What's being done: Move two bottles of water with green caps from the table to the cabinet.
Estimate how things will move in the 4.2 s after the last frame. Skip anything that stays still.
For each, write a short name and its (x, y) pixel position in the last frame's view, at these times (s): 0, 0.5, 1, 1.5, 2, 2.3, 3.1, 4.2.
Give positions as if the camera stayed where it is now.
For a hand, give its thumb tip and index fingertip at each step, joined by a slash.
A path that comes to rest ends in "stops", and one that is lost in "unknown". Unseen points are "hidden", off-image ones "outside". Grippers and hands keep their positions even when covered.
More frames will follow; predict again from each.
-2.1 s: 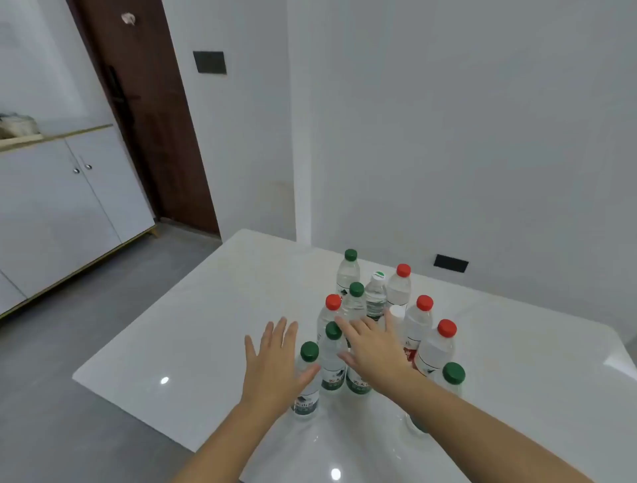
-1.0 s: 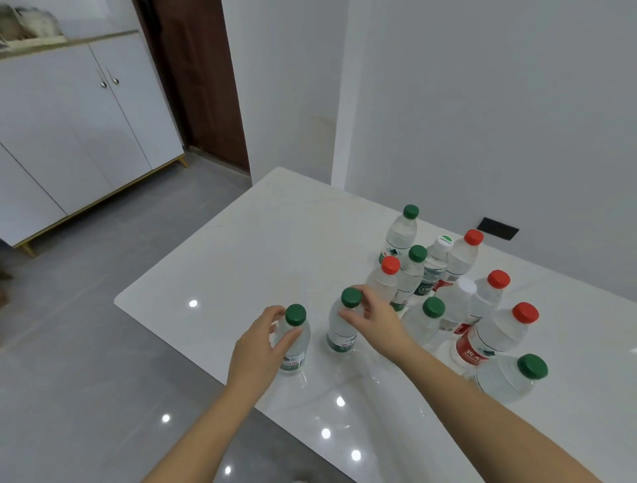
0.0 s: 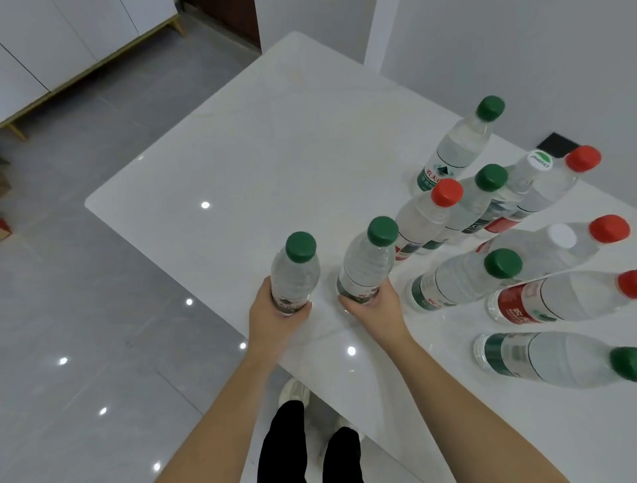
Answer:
green-capped water bottle: (295, 276) (255, 106) hidden hidden hidden hidden hidden outside
green-capped water bottle: (367, 263) (567, 98) hidden hidden hidden hidden hidden outside
left hand: (310, 305)/(292, 286) (341, 277)/(274, 229) unknown
right hand: (338, 297)/(355, 269) (392, 270)/(452, 210) unknown

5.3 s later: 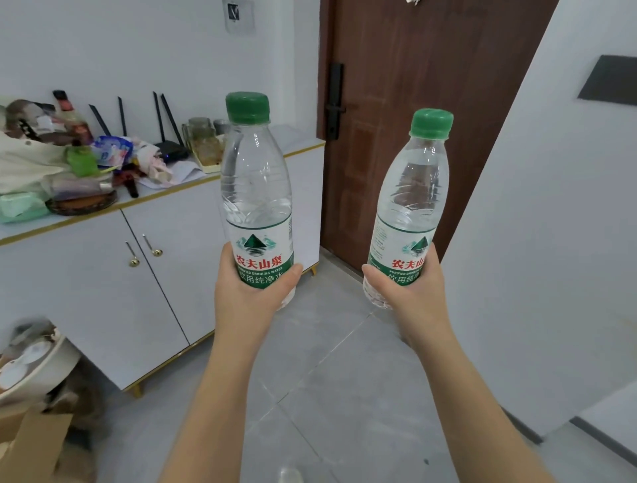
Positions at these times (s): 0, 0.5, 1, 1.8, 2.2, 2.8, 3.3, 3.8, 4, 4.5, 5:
green-capped water bottle: (258, 202) (285, 128) (287, 121) (310, 102) (293, 97) (281, 116) (280, 126) (277, 123) (276, 117) (270, 111) (269, 110)
green-capped water bottle: (409, 209) (374, 153) (359, 135) (351, 101) (329, 105) (308, 126) (298, 130) (293, 128) (289, 124) (281, 116) (280, 116)
left hand: (302, 268)/(267, 239) (311, 167)/(290, 147) (308, 149)/(292, 134) (330, 118)/(318, 109) (311, 111)/(301, 104) (294, 126)/(284, 120) (292, 133)/(282, 134) (290, 133)/(279, 129) (288, 128)/(278, 123) (280, 121)/(270, 118) (278, 120)/(269, 117)
right hand: (360, 270)/(394, 233) (338, 179)/(358, 155) (331, 154)/(346, 136) (343, 115)/(351, 103) (322, 114)/(329, 103) (303, 127)/(308, 115) (295, 130)/(299, 125) (294, 129)/(300, 124) (292, 126)/(297, 121) (285, 119)/(290, 120) (282, 119)/(287, 123)

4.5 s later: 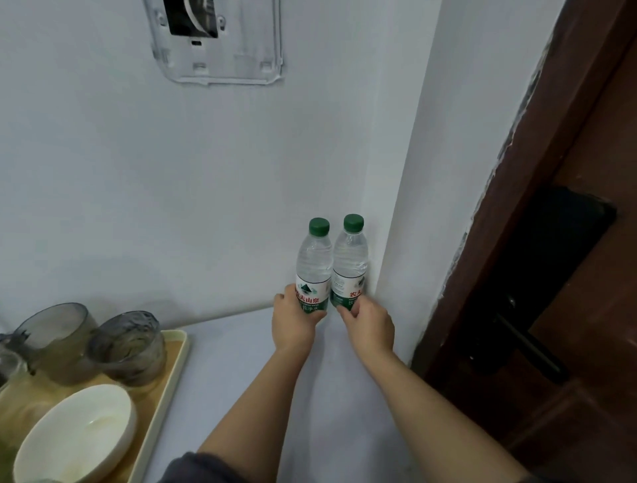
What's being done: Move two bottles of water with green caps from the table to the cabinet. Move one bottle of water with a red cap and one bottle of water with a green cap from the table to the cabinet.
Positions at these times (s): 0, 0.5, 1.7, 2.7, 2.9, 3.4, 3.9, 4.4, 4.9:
left hand: (326, 311)/(302, 293) (327, 299)/(305, 287) (323, 314)/(287, 286) outside outside unknown
right hand: (341, 306)/(355, 316) (339, 294)/(349, 307) (342, 315)/(354, 307) outside outside unknown

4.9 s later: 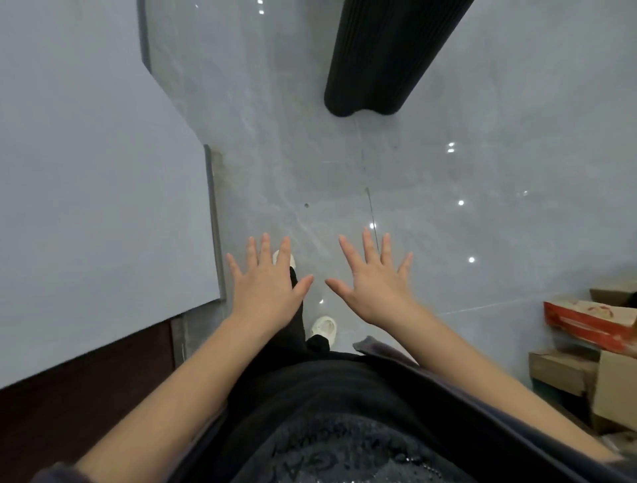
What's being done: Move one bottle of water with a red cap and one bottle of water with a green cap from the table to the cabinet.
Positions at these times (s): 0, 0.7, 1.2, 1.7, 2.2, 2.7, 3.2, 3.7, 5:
left hand: (310, 270)/(282, 230) (258, 114)/(234, 84) outside outside outside outside outside outside outside
right hand: (326, 274)/(344, 232) (276, 123)/(294, 92) outside outside outside outside outside outside outside

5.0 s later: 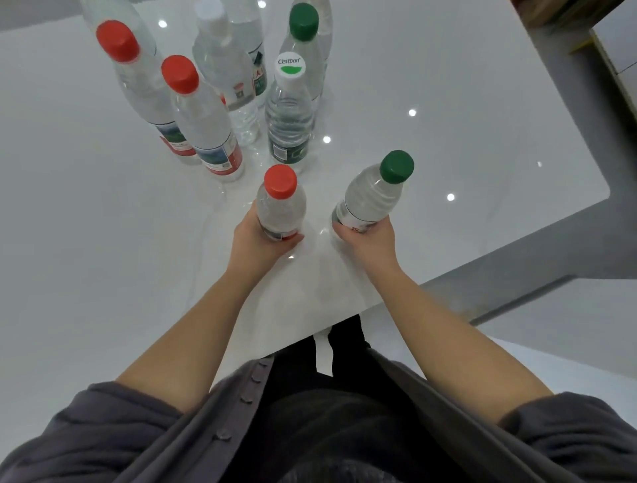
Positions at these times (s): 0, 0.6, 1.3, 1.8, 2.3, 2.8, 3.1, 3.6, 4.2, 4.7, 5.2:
red-capped water bottle: (281, 206) (407, 282) outside hidden hidden hidden hidden hidden hidden outside outside
green-capped water bottle: (371, 196) (491, 326) outside hidden hidden hidden hidden hidden hidden outside outside
left hand: (304, 234)/(279, 209) (415, 321)/(405, 292) (633, 482)/(634, 422) unknown
right hand: (333, 225)/(353, 206) (439, 327)/(454, 324) outside unknown

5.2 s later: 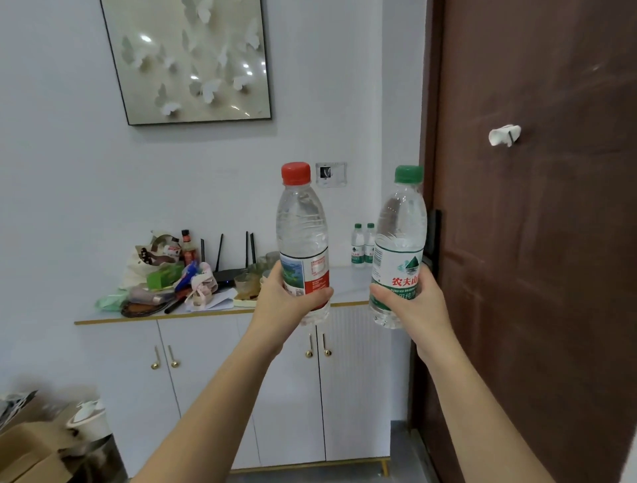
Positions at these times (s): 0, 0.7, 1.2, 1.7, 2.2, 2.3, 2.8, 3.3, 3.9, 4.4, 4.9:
red-capped water bottle: (303, 244) (322, 217) (326, 208) (330, 234) (333, 252) (332, 256) (333, 261) (332, 257) (331, 251) stops
green-capped water bottle: (399, 247) (377, 215) (367, 211) (364, 229) (358, 249) (356, 253) (350, 256) (350, 257) (345, 249) stops
left hand: (334, 294)/(312, 264) (343, 243)/(330, 226) (337, 227)/(330, 217) (340, 251)/(332, 243) (345, 263)/(335, 262) (343, 266)/(334, 265) (341, 273)/(334, 266) (340, 272)/(329, 264) (339, 264)/(328, 259) (337, 265)/(328, 259) (337, 271)/(321, 264)
right hand: (369, 289)/(390, 260) (361, 241)/(373, 224) (350, 228)/(362, 217) (352, 244)/(361, 234) (351, 263)/(358, 252) (349, 266)/(355, 256) (344, 271)/(350, 259) (346, 272)/(352, 262) (344, 265)/(350, 265) (342, 263)/(349, 262) (346, 268)/(351, 267)

